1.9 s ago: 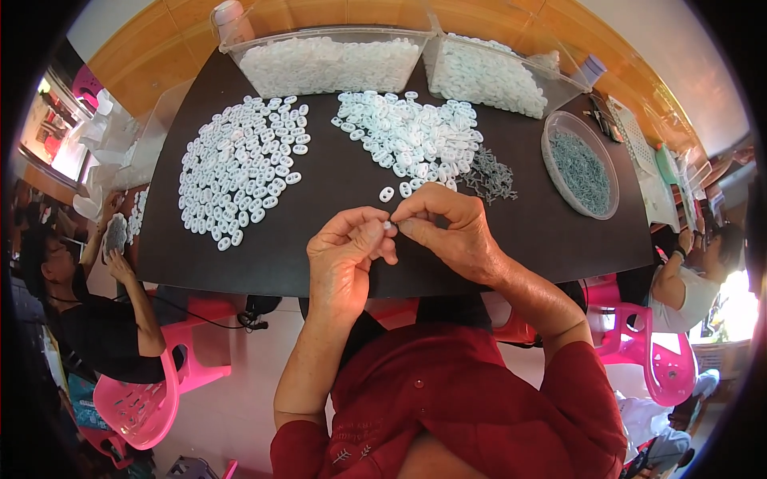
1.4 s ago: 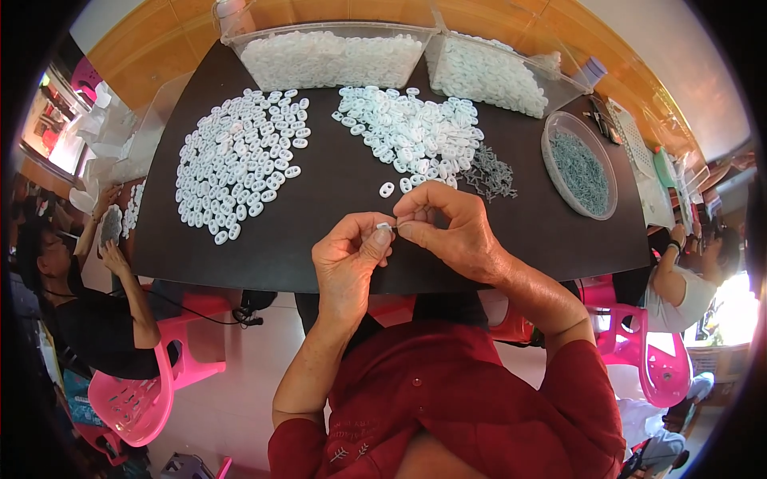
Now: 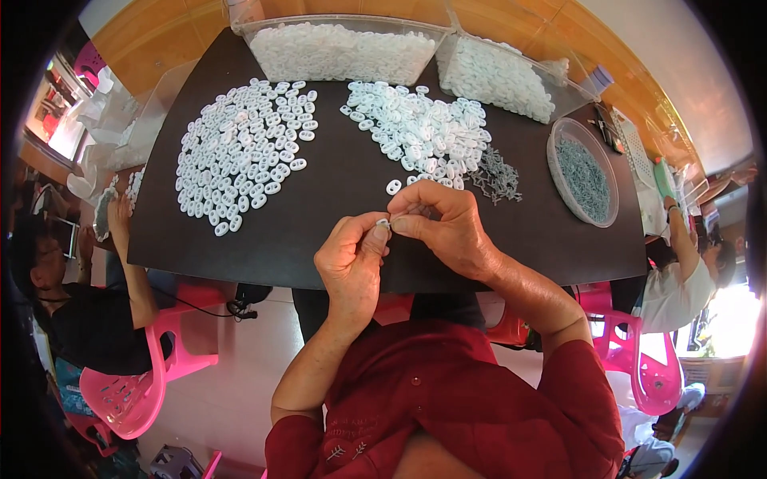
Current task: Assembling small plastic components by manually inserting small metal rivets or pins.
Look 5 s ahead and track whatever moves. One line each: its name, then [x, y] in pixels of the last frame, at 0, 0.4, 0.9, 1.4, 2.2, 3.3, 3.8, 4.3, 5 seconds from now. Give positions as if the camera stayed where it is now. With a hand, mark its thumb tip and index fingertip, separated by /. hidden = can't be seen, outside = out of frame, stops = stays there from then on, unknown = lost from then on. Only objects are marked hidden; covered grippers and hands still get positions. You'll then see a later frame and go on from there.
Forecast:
small white plastic base piece: [382, 224] [383, 226] [363, 215] [362, 216] [373, 226] [374, 228] [381, 228] [383, 225] [383, 234]
small grey pin: [389, 219] [381, 216] [372, 211] [369, 210] hidden hidden hidden hidden hidden
white oval two-hole plastic cover: [393, 187] [393, 187] [393, 187] [390, 197] [387, 214] [378, 221] [383, 221] [383, 218] [384, 225]
left hand: [385, 226]/[387, 220] [386, 229]/[388, 222] [364, 216]/[364, 202] [363, 219]/[363, 203] [372, 228]/[374, 215] [378, 229]/[371, 208] [384, 231]/[377, 205] [377, 221]/[373, 202] [373, 233]/[372, 210]
right hand: [396, 224]/[396, 215] [393, 223]/[394, 219] [419, 176]/[405, 170] [396, 200]/[398, 193] [395, 210]/[385, 209] [387, 220]/[379, 215] [392, 221]/[383, 211] [390, 234]/[384, 207] [388, 245]/[388, 216]

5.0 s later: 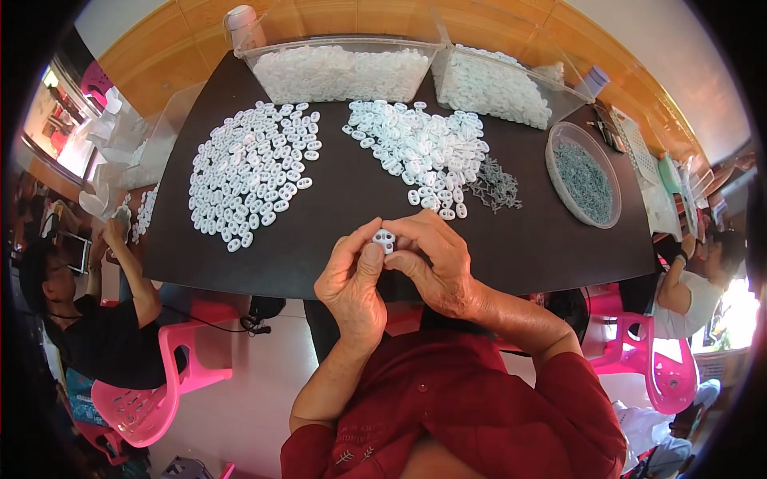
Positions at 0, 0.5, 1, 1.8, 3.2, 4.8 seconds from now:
small white plastic base piece: [385, 245] [388, 257] [390, 257] [540, 47] hidden hidden
white oval two-hole plastic cover: [383, 237] [388, 252] [390, 254] [540, 47] hidden hidden
small white plastic base piece: hidden hidden hidden hidden [407, 216] [403, 236]
left hand: [375, 245]/[374, 224] [379, 259]/[380, 239] [378, 257]/[381, 243] [379, 213]/[378, 200] [400, 214]/[401, 209] [403, 235]/[403, 231]
right hand: [390, 257]/[389, 228] [390, 260]/[395, 238] [388, 261]/[395, 243] [542, 53]/[544, 43] [483, 201]/[482, 194] [489, 211]/[485, 208]

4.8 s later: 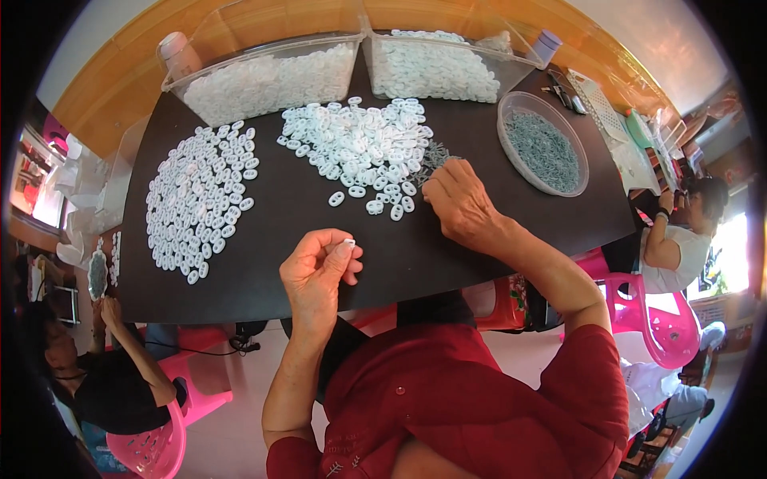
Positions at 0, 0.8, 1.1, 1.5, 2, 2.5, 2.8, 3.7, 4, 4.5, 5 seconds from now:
small white plastic base piece: [349, 242] [350, 247] [351, 250] [338, 244] [339, 247] [316, 238] [316, 240] [225, 278] [225, 268] [247, 259] [304, 246]
small grey pin: hidden [358, 249] [358, 251] [347, 242] [336, 239] [325, 235] [324, 236] hidden hidden hidden [311, 242]
white oval two-hole plastic cover: [337, 199] [337, 199] [337, 199] [337, 199] [337, 199] [334, 200] [331, 205] [245, 256] [250, 252] [231, 253] [231, 253]
left hand: [348, 241]/[348, 236] [348, 246]/[353, 243] [350, 250]/[356, 248] [338, 248]/[340, 238] [340, 250]/[344, 244] [315, 242]/[314, 226] [315, 243]/[314, 227] [222, 280]/[220, 267] [220, 273]/[216, 261] [245, 263]/[244, 250] [299, 251]/[300, 237]
right hand: [440, 199]/[435, 197] [367, 250]/[363, 238] [364, 251]/[362, 242] [353, 247]/[351, 237] [351, 245]/[356, 244] [354, 193]/[341, 190] [353, 197]/[338, 197] [307, 214]/[292, 205] [271, 247]/[267, 239] [368, 206]/[363, 201] [409, 204]/[400, 205]

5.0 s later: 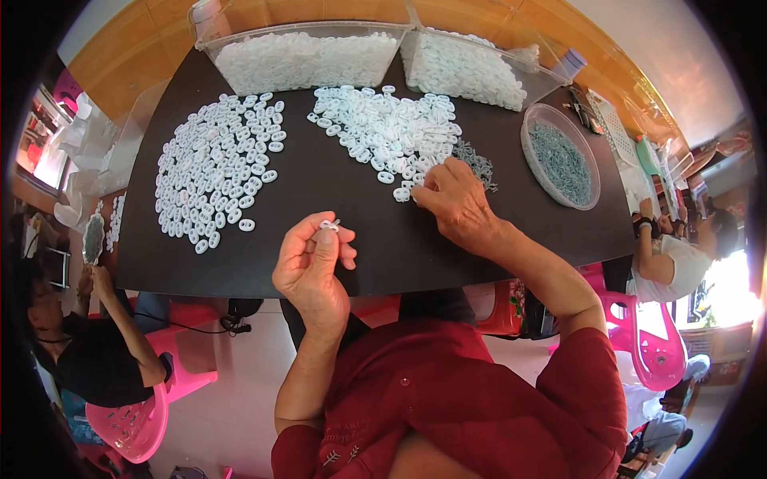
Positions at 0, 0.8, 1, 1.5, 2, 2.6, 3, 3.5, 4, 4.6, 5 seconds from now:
small white plastic base piece: [328, 225] [351, 227] [354, 232] [359, 238] [356, 240] [355, 240] [357, 240] [358, 236] [362, 237] [358, 245] [358, 248]
small grey pin: [337, 222] [359, 221] [362, 226] [365, 229] [361, 232] hidden hidden hidden hidden hidden hidden
white oval two-hole plastic cover: [417, 192] [378, 231] [383, 215] [372, 220] [366, 222] [364, 225] [361, 233] [360, 228] [363, 231] [357, 238] [358, 239]
left hand: [323, 229]/[325, 215] [350, 229]/[353, 219] [351, 234]/[350, 219] [359, 241]/[358, 222] [358, 243]/[356, 222] [356, 245]/[349, 220] [359, 244]/[351, 218] [351, 235]/[348, 213] [355, 240]/[352, 222] [348, 247]/[346, 225] [349, 251]/[343, 225]
right hand: [433, 197]/[424, 197] [382, 238]/[379, 224] [389, 218]/[382, 209] [381, 218]/[372, 208] [377, 222]/[369, 213] [374, 227]/[367, 220] [375, 232]/[365, 224] [374, 246]/[362, 219] [372, 246]/[365, 219] [371, 252]/[362, 223] [370, 254]/[361, 226]

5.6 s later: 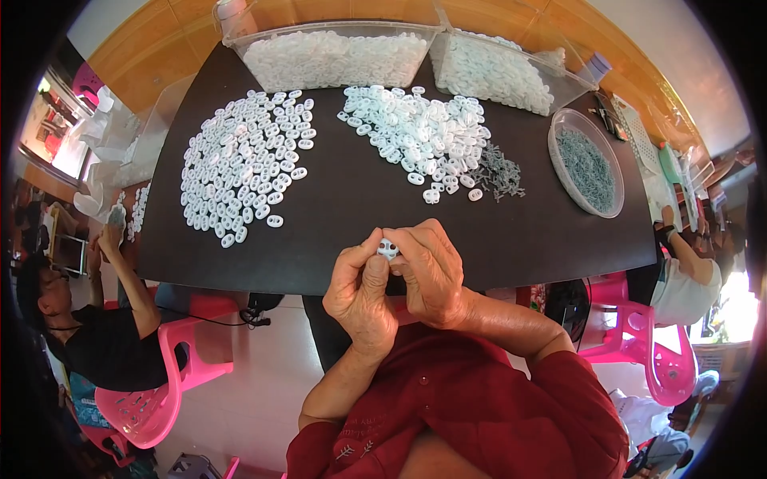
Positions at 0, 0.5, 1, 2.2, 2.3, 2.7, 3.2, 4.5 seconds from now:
small white plastic base piece: [387, 251] [382, 249] [385, 255] [387, 261] [385, 262] [384, 266] [383, 266] [537, 32]
white oval two-hole plastic cover: [388, 245] [382, 243] [385, 250] [387, 258] [385, 258] [384, 260] [383, 263] [537, 32]
left hand: [380, 258]/[375, 236] [367, 253]/[367, 233] [377, 261]/[376, 241] [376, 268]/[375, 245] [375, 267]/[375, 245] [363, 272]/[370, 246] [367, 279]/[370, 256] [406, 207]/[409, 193]
right hand: [396, 254]/[393, 230] [389, 252]/[389, 228] [388, 258]/[392, 237] [385, 260]/[392, 246] [387, 259]/[390, 245] [377, 273]/[386, 245] [382, 275]/[385, 249] [534, 33]/[537, 25]

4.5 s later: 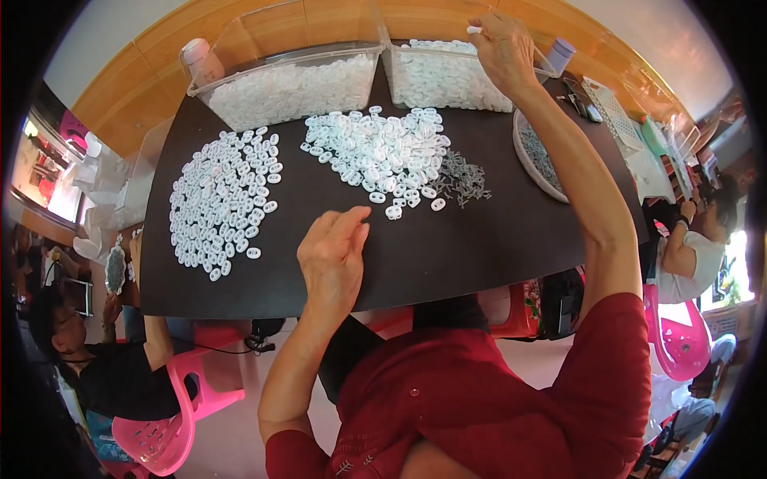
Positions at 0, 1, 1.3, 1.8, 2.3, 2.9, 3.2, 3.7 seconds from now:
small white plastic base piece: [393, 212] [371, 227] [367, 238] [359, 237] [364, 243] [377, 260] stops
white oval two-hole plastic cover: [378, 198] hidden hidden [371, 221] [375, 211] stops
left hand: [365, 229]/[365, 215] [365, 229]/[365, 230] [354, 230]/[357, 236] [353, 232]/[356, 233] [362, 239]/[357, 232] [371, 253]/[372, 253] stops
right hand: [472, 32]/[474, 23] [376, 229]/[369, 215] [377, 233]/[369, 219] [380, 224]/[373, 215] [375, 249]/[373, 246] [452, 196]/[453, 192] [446, 191]/[447, 194] [447, 185]/[445, 182]

